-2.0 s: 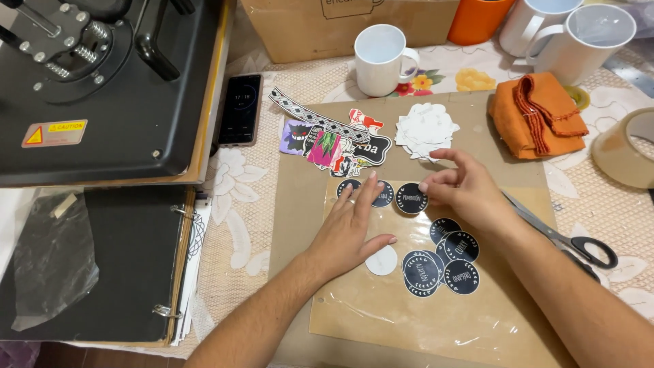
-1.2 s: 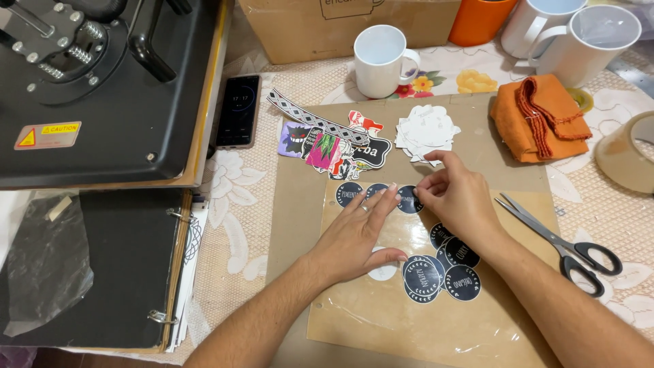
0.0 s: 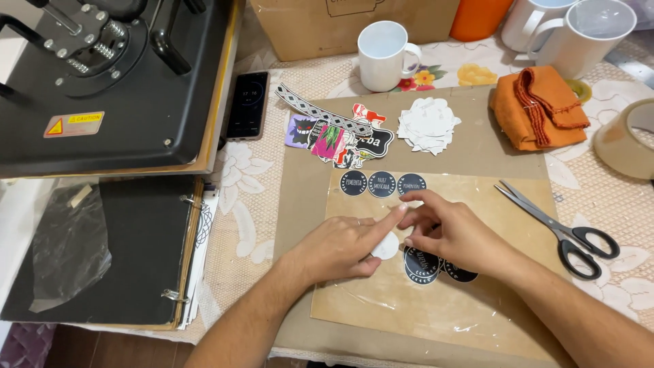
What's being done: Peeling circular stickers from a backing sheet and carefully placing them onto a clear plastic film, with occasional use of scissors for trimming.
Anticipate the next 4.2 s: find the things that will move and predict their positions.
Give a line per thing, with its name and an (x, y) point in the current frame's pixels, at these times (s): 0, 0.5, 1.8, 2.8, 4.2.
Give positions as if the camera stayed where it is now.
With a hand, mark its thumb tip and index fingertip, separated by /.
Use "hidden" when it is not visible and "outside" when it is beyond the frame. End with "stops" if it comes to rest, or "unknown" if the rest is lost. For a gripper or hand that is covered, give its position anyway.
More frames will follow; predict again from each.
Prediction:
round black Provenzal sticker with white back: (385, 245) (390, 230) (385, 221) (392, 222) (405, 233)
left hand: (379, 259)/(401, 206) (375, 227)/(348, 169) (373, 226)/(343, 184) (382, 234)/(358, 197) (390, 231)/(380, 207)
right hand: (409, 246)/(400, 203) (404, 234)/(408, 187) (391, 236)/(390, 221) (401, 230)/(396, 229) (413, 226)/(411, 227)

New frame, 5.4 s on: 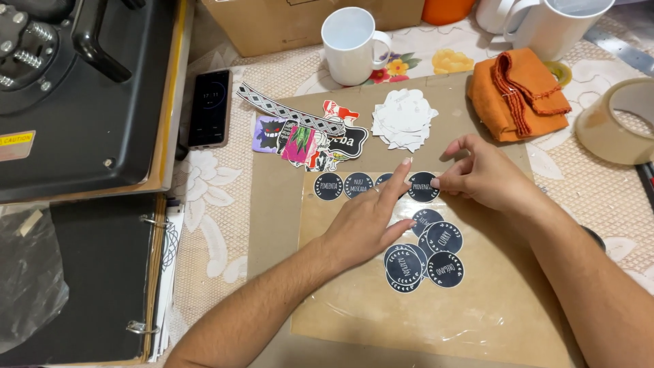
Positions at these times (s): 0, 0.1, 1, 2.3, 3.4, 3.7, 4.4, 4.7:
black-handled scissors: (596, 240) (596, 240) (596, 240) (596, 240) (556, 272) (487, 328) (481, 312) (478, 268)
left hand: (409, 220)/(407, 163) (413, 224)/(409, 164) (409, 219)/(401, 160) (393, 188)/(394, 175) (409, 218)/(420, 210) (439, 254)/(453, 244) (436, 246)/(451, 240) (425, 238)/(426, 227)
right hand: (436, 188)/(446, 162) (435, 189)/(444, 163) (424, 176)/(439, 165) (410, 191)/(410, 188) (529, 290)/(534, 248) (435, 333)/(449, 303) (433, 304)/(448, 298) (457, 263)/(464, 253)

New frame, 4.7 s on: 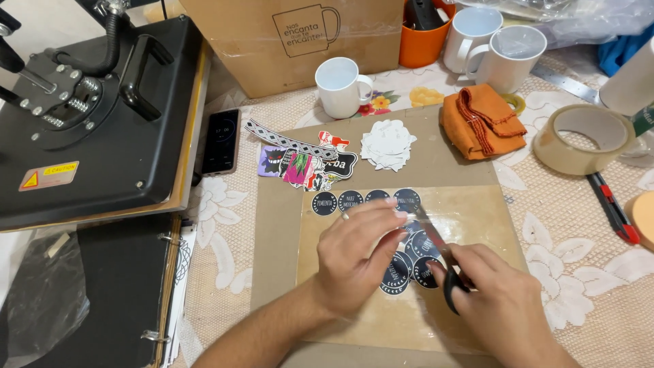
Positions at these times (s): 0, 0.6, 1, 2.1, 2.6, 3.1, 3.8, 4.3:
round black Orégano sticker with white back: (426, 272) (426, 272) (431, 271) (416, 266) (412, 268) (417, 273) (419, 268) (415, 263)
black-handled scissors: (443, 251) (525, 238) (538, 226) stops
left hand: (401, 230)/(399, 219) (378, 226)/(380, 203) (423, 268)/(429, 214) (374, 326)/(381, 306) (377, 348)/(389, 302) (390, 365)/(407, 302) (400, 319)/(401, 314) (393, 266)/(353, 243)
right hand: (439, 262)/(444, 253) (540, 272)/(538, 236) (438, 291)/(432, 248) (435, 278)/(439, 268) (441, 298)/(425, 289) (443, 294)/(430, 285) (442, 293)/(431, 282) (439, 277)/(427, 269)

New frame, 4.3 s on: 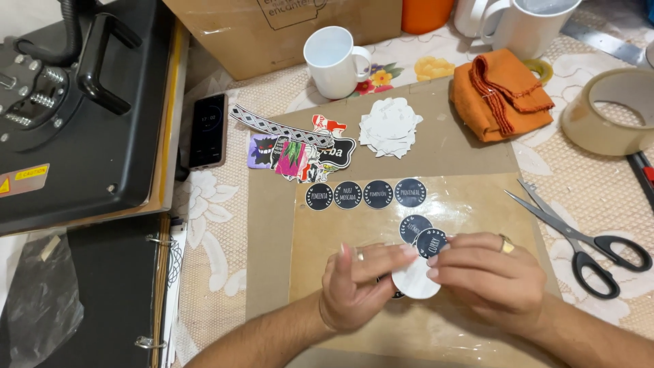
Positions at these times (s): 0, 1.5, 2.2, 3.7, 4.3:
round black Orégano sticker with white back: (416, 276) (423, 286) (444, 187) (441, 181) (440, 183)
left hand: (394, 267)/(343, 251) (412, 278)/(375, 308) (423, 259)/(383, 196) (411, 245)/(377, 182) (427, 271)/(402, 194)
right hand: (446, 285)/(433, 272) (431, 304)/(431, 292) (454, 181)/(452, 163) (456, 182)/(468, 163) (454, 183)/(460, 167)

